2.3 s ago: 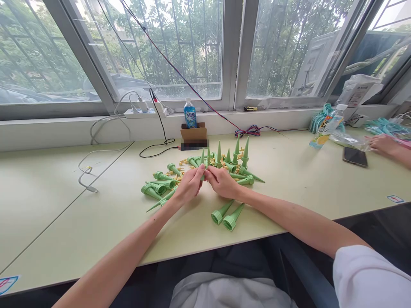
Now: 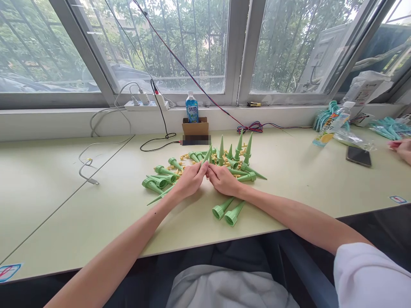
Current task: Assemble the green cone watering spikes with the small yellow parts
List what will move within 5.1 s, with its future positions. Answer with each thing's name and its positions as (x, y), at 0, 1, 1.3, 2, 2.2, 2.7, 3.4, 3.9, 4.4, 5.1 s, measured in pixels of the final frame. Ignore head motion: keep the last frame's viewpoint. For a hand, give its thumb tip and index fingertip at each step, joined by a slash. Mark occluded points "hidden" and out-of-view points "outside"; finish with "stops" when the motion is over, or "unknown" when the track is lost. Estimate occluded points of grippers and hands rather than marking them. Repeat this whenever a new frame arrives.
left hand: (209, 163)/(205, 177) (209, 163)/(204, 178) (208, 163)/(203, 177) (207, 162)/(203, 176) (206, 162)/(202, 174) (207, 159)/(203, 173) (207, 159)/(203, 178) (207, 162)/(207, 173) (208, 157)/(207, 165) (203, 155)/(212, 161)
right hand: (207, 169)/(208, 178) (206, 169)/(208, 178) (206, 169)/(207, 178) (205, 167)/(209, 178) (205, 165)/(211, 178) (206, 165)/(210, 172) (208, 166)/(214, 175) (209, 161)/(215, 173) (206, 164)/(208, 172) (201, 171)/(209, 176)

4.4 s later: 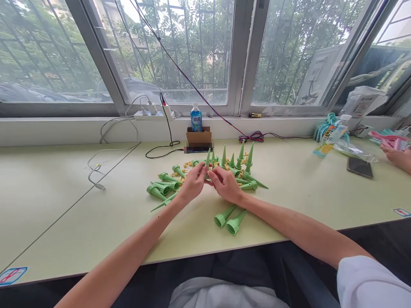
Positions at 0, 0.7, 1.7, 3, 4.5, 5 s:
green cone watering spike: (207, 164) (208, 166) (211, 173) (208, 178) (207, 174) (200, 168)
small yellow valve part: (207, 181) (205, 178) hidden hidden (215, 165) (208, 172)
left hand: (212, 166)/(211, 173) (207, 163)/(215, 169) (213, 177)/(211, 177) (199, 176)/(196, 182) (212, 178)/(206, 180) (207, 165)/(204, 171)
right hand: (209, 172)/(211, 180) (205, 178)/(213, 184) (221, 162)/(222, 173) (217, 166)/(220, 177) (217, 167)/(212, 165) (213, 171)/(210, 172)

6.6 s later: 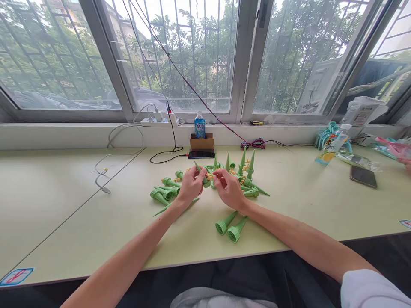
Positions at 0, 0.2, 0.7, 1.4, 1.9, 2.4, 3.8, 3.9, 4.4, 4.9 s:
green cone watering spike: (201, 173) (202, 173) (202, 173) (202, 174) (204, 175) (206, 178) (206, 180) stops
left hand: (208, 169)/(205, 175) (208, 169)/(206, 175) (208, 171)/(206, 176) (209, 172)/(207, 178) (210, 175)/(208, 181) (211, 177)/(209, 183) (212, 179)/(209, 185) (212, 179)/(209, 185) (211, 181)/(207, 188) (211, 181)/(207, 188)
right hand: (215, 178)/(213, 177) (213, 178)/(211, 178) (212, 179)/(211, 182) (210, 182)/(212, 187) (210, 185)/(212, 188) (210, 185)/(214, 193) (210, 189)/(213, 192) stops

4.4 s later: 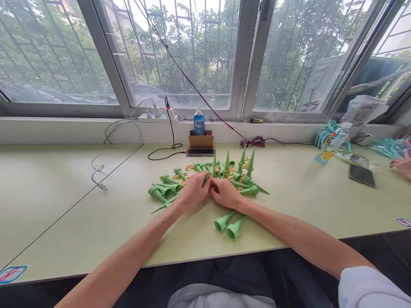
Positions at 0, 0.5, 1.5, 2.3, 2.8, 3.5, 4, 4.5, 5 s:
green cone watering spike: (205, 179) (206, 179) (208, 178) (208, 179) (206, 175) (203, 173) stops
left hand: (210, 178)/(206, 185) (211, 179)/(206, 185) (210, 179)/(206, 186) (210, 181)/(206, 186) (213, 175)/(212, 178) (208, 170)/(207, 177) stops
right hand: (210, 188)/(212, 193) (210, 187)/(212, 192) (209, 189)/(212, 194) (209, 190)/(213, 194) (211, 180)/(214, 188) (209, 182)/(212, 181) (210, 178)/(217, 188) (209, 181)/(213, 185) (208, 181)/(212, 183)

